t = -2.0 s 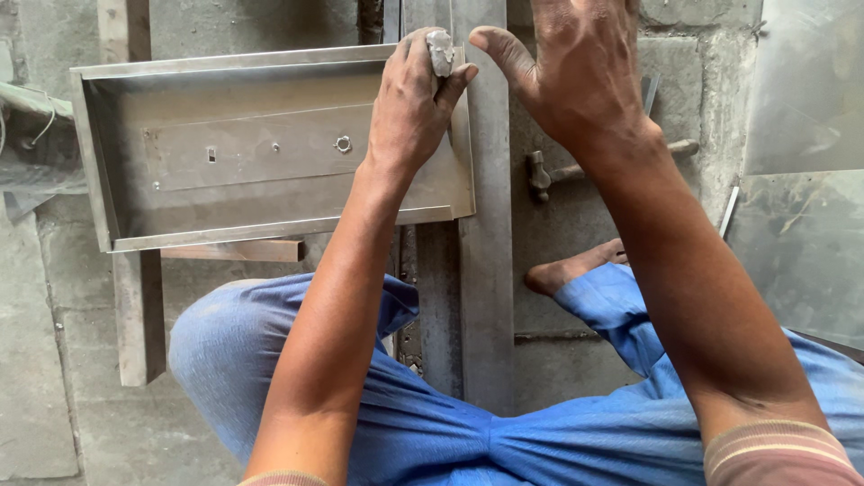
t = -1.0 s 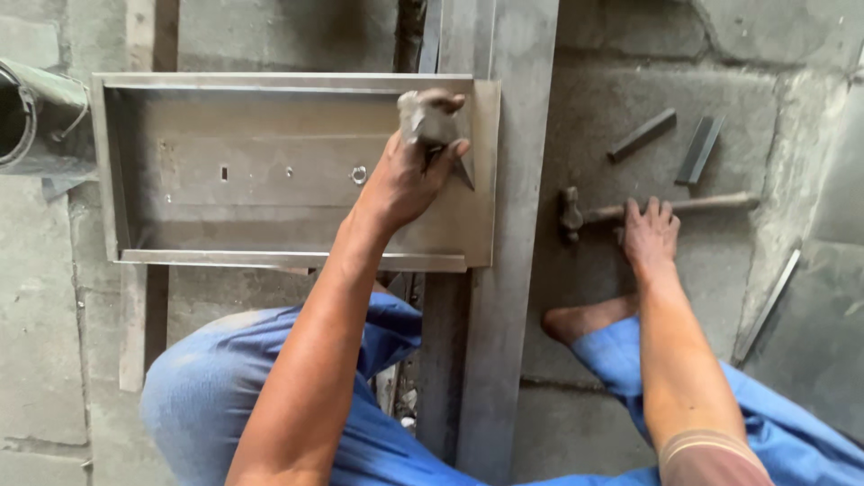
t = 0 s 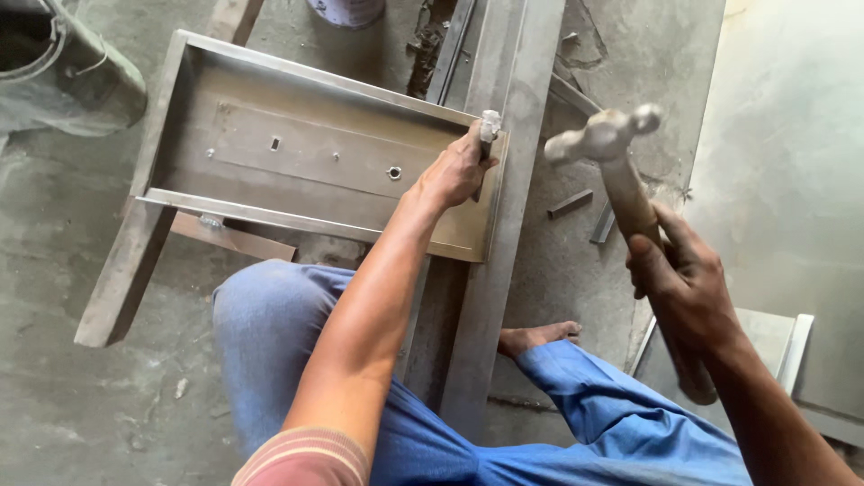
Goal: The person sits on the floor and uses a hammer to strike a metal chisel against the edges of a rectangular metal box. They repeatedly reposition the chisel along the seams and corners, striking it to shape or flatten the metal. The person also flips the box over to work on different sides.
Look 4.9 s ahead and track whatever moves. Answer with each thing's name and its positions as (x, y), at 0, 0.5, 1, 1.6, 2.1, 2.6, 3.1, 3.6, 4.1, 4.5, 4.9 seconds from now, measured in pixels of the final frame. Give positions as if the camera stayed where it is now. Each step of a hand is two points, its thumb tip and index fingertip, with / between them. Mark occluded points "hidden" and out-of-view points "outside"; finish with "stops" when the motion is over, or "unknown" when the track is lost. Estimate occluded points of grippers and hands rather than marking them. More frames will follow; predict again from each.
rectangular metal box: (321, 149) (321, 149) (321, 149) (321, 149) (321, 149) (344, 135) (348, 136) (306, 139) stops
wide-blade steel chisel: (485, 146) (490, 138) (490, 138) (481, 140) (459, 176) (465, 182) (464, 181) (472, 179) (473, 178) (474, 184) (460, 161)
ball-peen hammer: (641, 236) (626, 152) (712, 120) (589, 307) (562, 382) (562, 382) (562, 382) (575, 409) (739, 274) (528, 217) (704, 117)
left hand: (494, 159)/(488, 126) (497, 157)/(491, 119) (498, 154)/(493, 121) (491, 156)/(480, 125) (473, 188)/(463, 164) (477, 194)/(468, 157) (478, 198)/(475, 165) (485, 194)/(479, 165) (486, 195)/(475, 162) (485, 179)/(490, 186) (473, 174)/(465, 139)
right hand: (633, 245)/(639, 205) (619, 178)/(629, 120) (698, 109)/(669, 130) (573, 290)/(574, 262) (521, 229)/(533, 220) (497, 203)/(514, 175) (495, 193)/(509, 174) (547, 334)/(522, 331) (691, 289)/(696, 279) (563, 213)/(551, 160) (629, 119)/(643, 26)

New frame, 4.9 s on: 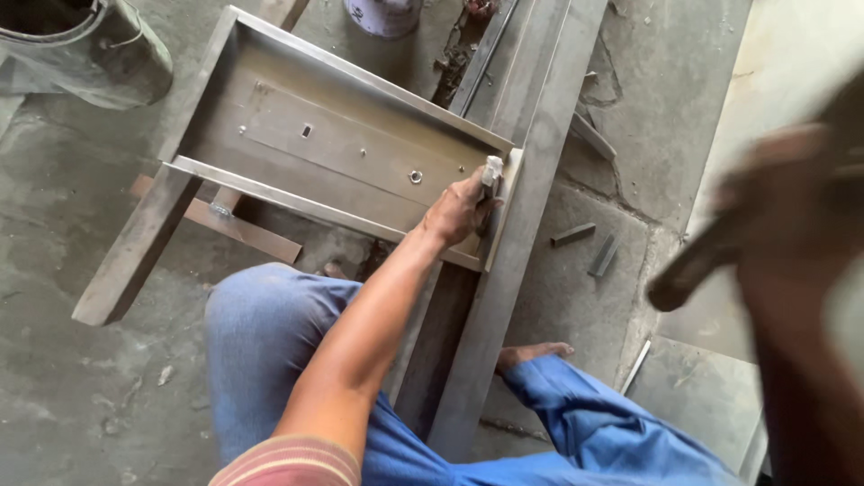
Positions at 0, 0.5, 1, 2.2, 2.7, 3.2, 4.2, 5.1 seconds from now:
rectangular metal box: (346, 143) (346, 143) (346, 143) (346, 143) (474, 163) (488, 159) (482, 152) (561, 138)
wide-blade steel chisel: (487, 189) (487, 182) (486, 193) (493, 196) (523, 228) outside (51, 165) (295, 101)
ball-peen hammer: (769, 203) (693, 170) (603, 179) (481, 334) (474, 327) stops
welded metal support stand: (169, 200) (169, 200) (169, 200) (169, 200) (169, 200) (282, 77) (207, 108) hidden
left hand: (498, 203)/(496, 169) (495, 195)/(495, 160) (493, 210)/(494, 179) (508, 219)/(499, 213) (527, 250)/(520, 233) outside (38, 182)/(53, 133) (520, 98)/(501, 74)
right hand: (667, 181)/(691, 103) (640, 175)/(663, 131) (586, 202)/(581, 160) (486, 314)/(495, 302) (539, 231)/(524, 232) (544, 232)/(529, 244) (551, 224)/(540, 237) (700, 442)/(708, 427)

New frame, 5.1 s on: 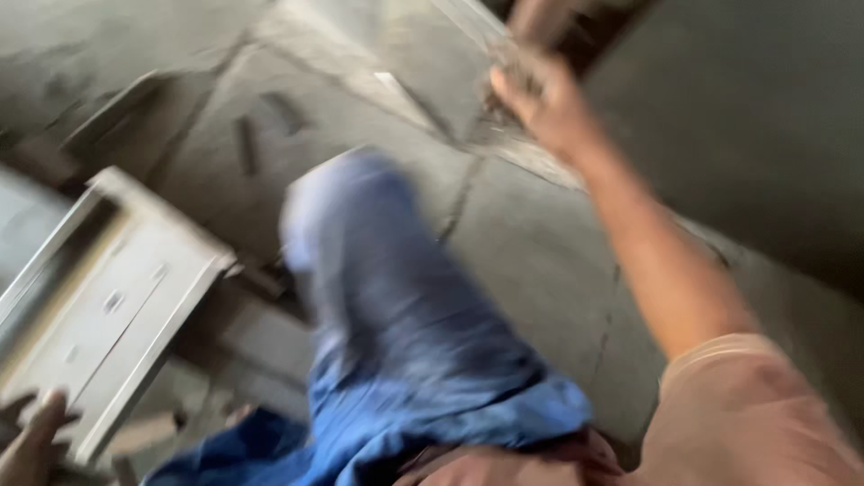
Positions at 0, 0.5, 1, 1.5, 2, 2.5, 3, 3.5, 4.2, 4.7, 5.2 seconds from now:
wide-blade steel chisel: outside (67, 391) (208, 324) (280, 357) (236, 283) (241, 248) (242, 264) (238, 254) (234, 259) (264, 266) (251, 263)
wooden mallet: (108, 119) (108, 119) (108, 119) (108, 119) (145, 167) (142, 173) (238, 214) (251, 154) (193, 181) (251, 125) (208, 218)
left hand: (89, 359)/(81, 362) (44, 334)/(64, 338) (178, 336)/(181, 336) (240, 383)/(252, 387) (220, 293)/(236, 292) (233, 253)/(236, 262) (231, 274)/(227, 281) (220, 259)/(220, 263) (212, 267)/(212, 269) (246, 275)/(247, 285) (234, 277)/(235, 284)
right hand: (502, 85)/(494, 60) (500, 197)/(519, 176) (253, 100)/(243, 74) unknown

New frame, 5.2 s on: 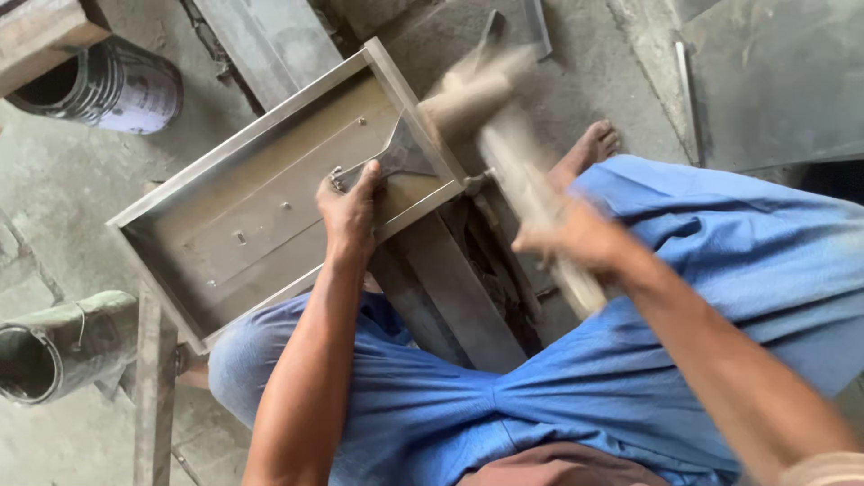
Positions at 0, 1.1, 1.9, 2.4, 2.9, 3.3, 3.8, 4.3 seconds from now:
rectangular metal box: (288, 198) (288, 198) (288, 198) (288, 198) (312, 163) (272, 214) (264, 257) (264, 257)
wide-blade steel chisel: (387, 159) (364, 200) (369, 178) (376, 144) (426, 127) (378, 182) (354, 191) (339, 191)
ball-peen hammer: (502, 246) (502, 246) (502, 246) (502, 246) (502, 246) (502, 246) (533, 221) (524, 198)
wooden mallet: (520, 175) (506, 160) (507, 148) (528, 234) (442, 25) stops
left hand: (367, 167)/(360, 172) (348, 196)/(339, 196) (350, 180)/(342, 182) (360, 134)/(352, 140) (404, 140)/(395, 170) (361, 190)/(361, 207) (344, 188)/(336, 193) (335, 182)/(320, 186)
right hand: (536, 210)/(557, 138) (482, 224)/(502, 154) (492, 212)/(514, 140) (529, 264)/(538, 190) (466, 65)/(472, 53) (408, 127)/(417, 86) (522, 207)/(537, 195) (506, 193)/(525, 182)

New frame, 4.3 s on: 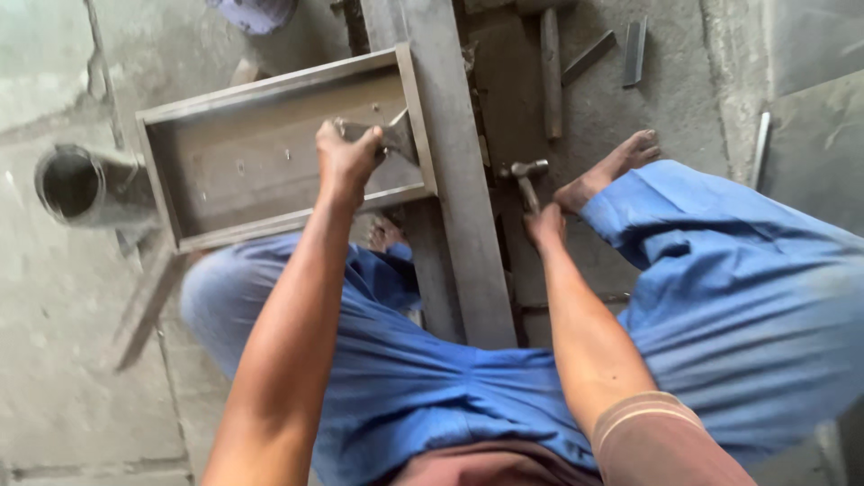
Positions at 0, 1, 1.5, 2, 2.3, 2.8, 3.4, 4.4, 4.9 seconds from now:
wide-blade steel chisel: (381, 136) (425, 151) (422, 151) (416, 123) (407, 110) (409, 107) (437, 93) (442, 74) (459, 70)
ball-peen hammer: (537, 223) (87, 128) (164, 130) (62, 79) outside outside (50, 80) (86, 88) (49, 61)
left hand: (381, 126)/(366, 124) (437, 146)/(437, 147) (436, 147)/(436, 144) (430, 109)/(431, 115) (426, 103)/(426, 105) (425, 97)/(427, 95) (442, 75)/(434, 98) (447, 64)/(451, 77) (467, 70)/(465, 81)
right hand: (523, 212)/(544, 210) (358, 143)/(293, 62) (363, 123)/(298, 89) (342, 82)/(275, 52) (210, 67)/(114, 7) (305, 59)/(230, 34) (273, 30)/outside (295, 61)/(288, 43) (292, 10)/(323, 9)

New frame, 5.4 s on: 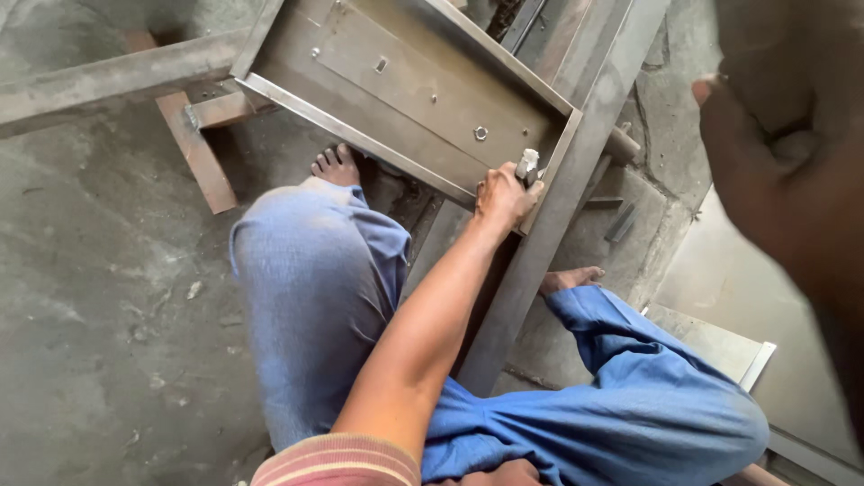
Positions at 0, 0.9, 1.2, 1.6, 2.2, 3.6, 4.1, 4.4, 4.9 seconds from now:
rectangular metal box: (409, 89) (409, 89) (409, 89) (409, 89) (409, 89) (486, 133) (447, 77) (442, 44) (422, 59)
wide-blade steel chisel: (528, 171) (511, 172) (515, 153) (519, 131) (492, 101) (533, 159) (523, 109) (526, 25) (391, 100)
ball-peen hammer: (769, 68) (655, 98) (717, 66) (713, 36) (570, 316) (505, 360) (483, 356) (487, 358) (557, 361)
left hand: (543, 185)/(520, 177) (529, 182)/(508, 180) (532, 165)/(506, 166) (539, 136)/(512, 144) (483, 59)/(483, 82) (524, 156)/(515, 143) (523, 101)/(505, 89) (525, 99)/(502, 101) (432, 146)/(425, 148)
right hand: (703, 136)/(707, 127) (641, 135)/(625, 81) (678, 119)/(688, 56) (673, 67)/(678, 58) (564, 327)/(578, 294) (502, 320)/(520, 287) (484, 318)/(508, 284) (497, 315)/(504, 284) (571, 322)/(573, 298)

